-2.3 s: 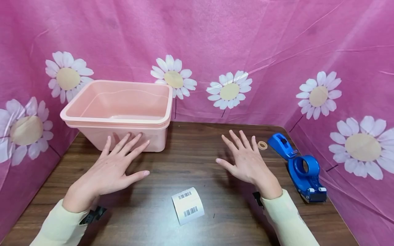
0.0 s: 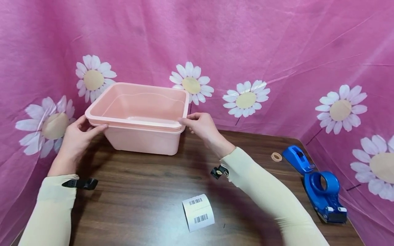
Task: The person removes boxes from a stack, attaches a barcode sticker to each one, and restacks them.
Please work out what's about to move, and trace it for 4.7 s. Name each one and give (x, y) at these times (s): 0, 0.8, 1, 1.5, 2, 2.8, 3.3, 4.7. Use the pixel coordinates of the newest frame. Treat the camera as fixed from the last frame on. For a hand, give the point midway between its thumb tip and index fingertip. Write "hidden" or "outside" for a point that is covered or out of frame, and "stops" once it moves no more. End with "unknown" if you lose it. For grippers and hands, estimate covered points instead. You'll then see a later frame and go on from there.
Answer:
pink plastic bin: (140, 111) (139, 111) (139, 112) (138, 112) (138, 112) (138, 110) (137, 109) (135, 93)
right hand: (184, 120) (182, 119) (182, 118) (181, 117) (181, 116) (182, 114) (182, 112) (185, 98)

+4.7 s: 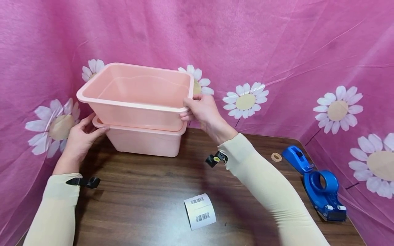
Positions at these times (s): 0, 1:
pink plastic bin: (139, 96) (139, 82)
right hand: (187, 101) (201, 92)

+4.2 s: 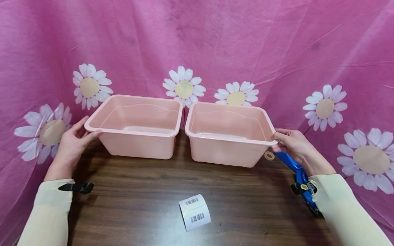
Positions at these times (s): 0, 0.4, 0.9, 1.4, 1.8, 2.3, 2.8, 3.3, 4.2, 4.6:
left hand: (93, 124) (93, 124) (94, 124) (93, 124) (93, 123) (93, 124) (84, 123) (125, 145) (182, 218) (186, 219)
right hand: (277, 134) (276, 134) (276, 135) (280, 129) (281, 129) (273, 143) (258, 151) (240, 168) (218, 201) (211, 209)

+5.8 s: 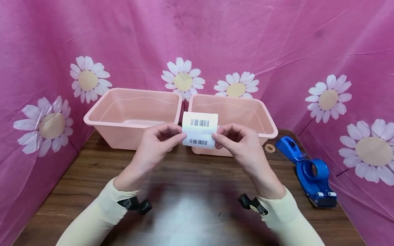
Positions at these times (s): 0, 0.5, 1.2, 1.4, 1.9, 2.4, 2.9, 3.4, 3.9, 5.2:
curled barcode label backing sheet: (199, 132) (201, 127) (200, 128) (200, 128) (200, 130) (199, 136) (198, 140) (198, 142) (199, 144) (196, 133)
white barcode sticker: (199, 122) (202, 118) (202, 118) (202, 119) (203, 121) (202, 126) (198, 129) (198, 132) (202, 135) (218, 123)
left hand: (187, 135) (190, 130) (190, 131) (190, 131) (193, 133) (198, 138) (199, 140) (200, 141) (201, 143) (189, 135)
right hand: (218, 136) (220, 131) (220, 132) (220, 131) (216, 129) (204, 136) (203, 137) (203, 138) (206, 137) (235, 121)

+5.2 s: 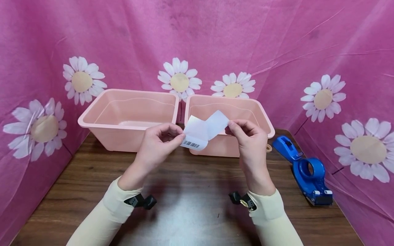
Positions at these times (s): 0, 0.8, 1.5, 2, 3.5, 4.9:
curled barcode label backing sheet: (195, 135) (195, 137) (196, 180) (191, 193) stops
white barcode sticker: (216, 124) (223, 124) (226, 126) (220, 128) (207, 132) (199, 130)
left hand: (187, 136) (185, 138) (193, 177) (186, 191) (205, 134) (200, 133)
right hand: (233, 122) (244, 119) (246, 118) (241, 120) (220, 127) (201, 140)

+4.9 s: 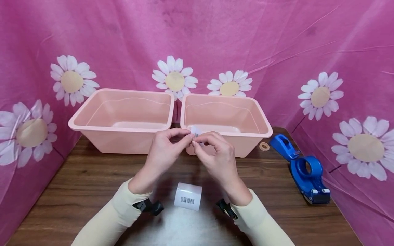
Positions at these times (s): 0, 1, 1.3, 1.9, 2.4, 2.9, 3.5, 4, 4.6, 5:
white barcode sticker: (195, 132) (197, 133) (195, 131) (194, 132) (190, 132) (156, 140) (125, 144) (124, 141) stops
left hand: (196, 135) (188, 130) (186, 130) (185, 129) (180, 130) (149, 138) (119, 145) (118, 142) stops
right hand: (197, 142) (218, 128) (215, 131) (212, 133) (206, 134) (170, 144) (136, 148) (134, 145) stops

